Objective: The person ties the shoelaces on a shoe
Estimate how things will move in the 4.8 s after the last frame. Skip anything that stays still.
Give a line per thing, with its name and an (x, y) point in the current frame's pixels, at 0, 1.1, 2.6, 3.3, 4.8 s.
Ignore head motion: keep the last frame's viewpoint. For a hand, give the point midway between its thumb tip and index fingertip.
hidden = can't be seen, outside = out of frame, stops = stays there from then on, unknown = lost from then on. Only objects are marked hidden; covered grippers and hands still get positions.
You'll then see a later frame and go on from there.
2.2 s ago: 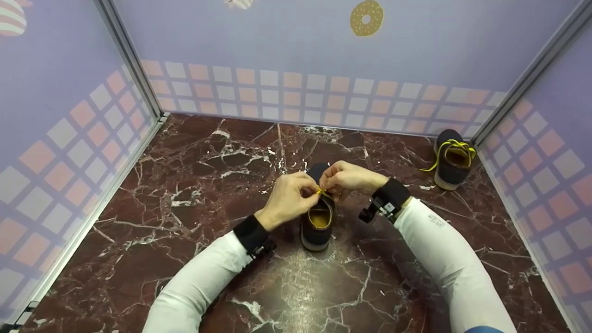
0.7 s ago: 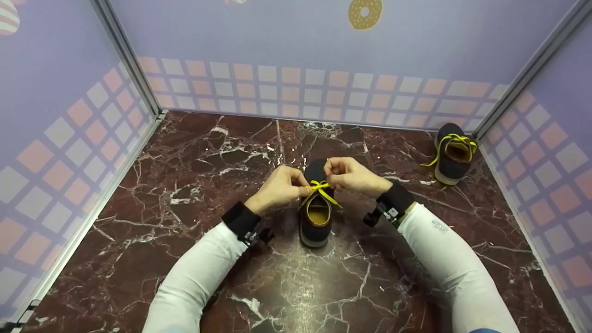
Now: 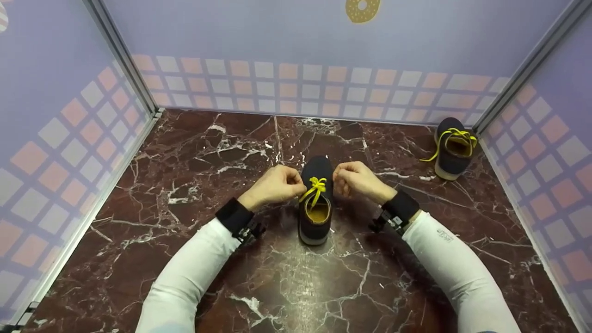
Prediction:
dark shoe with yellow laces: (315, 201) (318, 202) (317, 199) (309, 191) (291, 161)
left hand: (300, 187) (306, 187) (306, 171) unknown
right hand: (332, 177) (326, 178) (326, 175) (316, 167) (296, 137)

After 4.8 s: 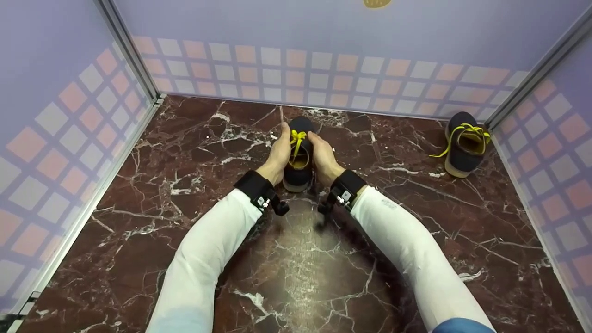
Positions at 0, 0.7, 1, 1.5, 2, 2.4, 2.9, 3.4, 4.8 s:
dark shoe with yellow laces: (299, 154) (295, 145) (293, 144) stops
left hand: (287, 126) (282, 118) (284, 117) (282, 116) (313, 118) (337, 137) (344, 154) (347, 160) (361, 168)
right hand: (304, 129) (298, 120) (297, 119) (293, 121) (344, 113) (374, 114) (415, 120) (457, 129) (457, 150)

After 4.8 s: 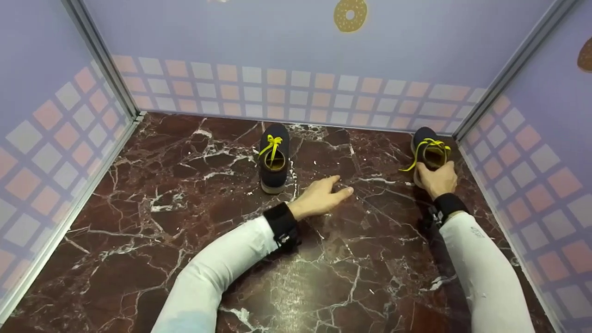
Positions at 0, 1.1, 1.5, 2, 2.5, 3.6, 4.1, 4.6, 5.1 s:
dark shoe with yellow laces: (430, 157) (415, 163) (402, 165) (384, 169) (367, 171) (324, 191) (323, 199) (324, 204) (325, 204)
left hand: (342, 179) (348, 175) (351, 175) (344, 172) (338, 171) (314, 177) (314, 185) (314, 189) (304, 190)
right hand: (428, 160) (415, 164) (405, 167) (388, 167) (370, 171) (328, 188) (330, 188) (336, 191) (339, 192)

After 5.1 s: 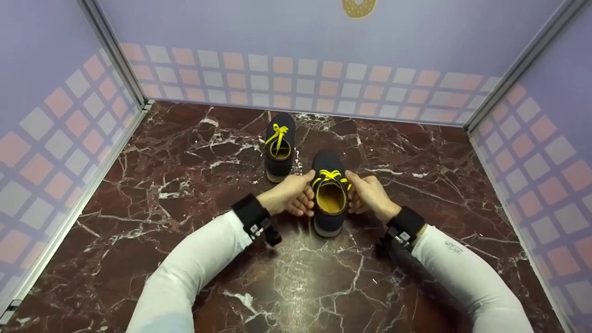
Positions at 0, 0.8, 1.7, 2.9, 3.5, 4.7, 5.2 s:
left hand: (309, 180) (314, 174) (324, 158) (333, 149) (340, 158) (332, 151) (335, 150)
right hand: (344, 182) (342, 176) (345, 156) (344, 147) (339, 143) (343, 154) (333, 162)

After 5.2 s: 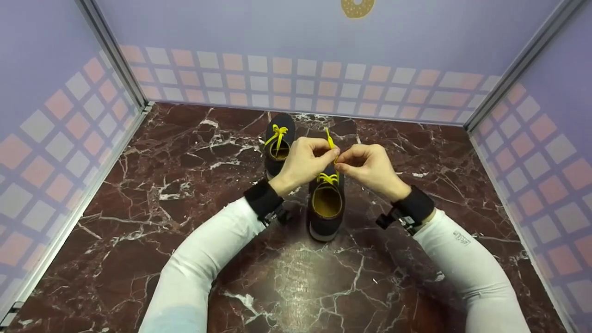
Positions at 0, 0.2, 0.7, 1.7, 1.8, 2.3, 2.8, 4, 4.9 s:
left hand: (334, 150) (335, 151) (332, 151) (334, 152) (334, 152) (334, 151) (329, 150) (317, 156) (306, 159)
right hand: (332, 162) (332, 162) (328, 155) (327, 160) (327, 160) (327, 155) (337, 146) (350, 149) (355, 156)

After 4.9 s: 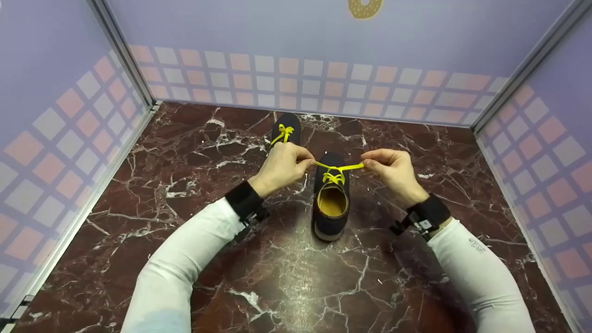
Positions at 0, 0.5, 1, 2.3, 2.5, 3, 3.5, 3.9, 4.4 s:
left hand: (312, 158) (306, 164) (300, 167) (286, 176) (297, 173) (323, 181) (318, 182) stops
right hand: (360, 156) (364, 160) (369, 163) (379, 181) (374, 178) (341, 180) (344, 184) stops

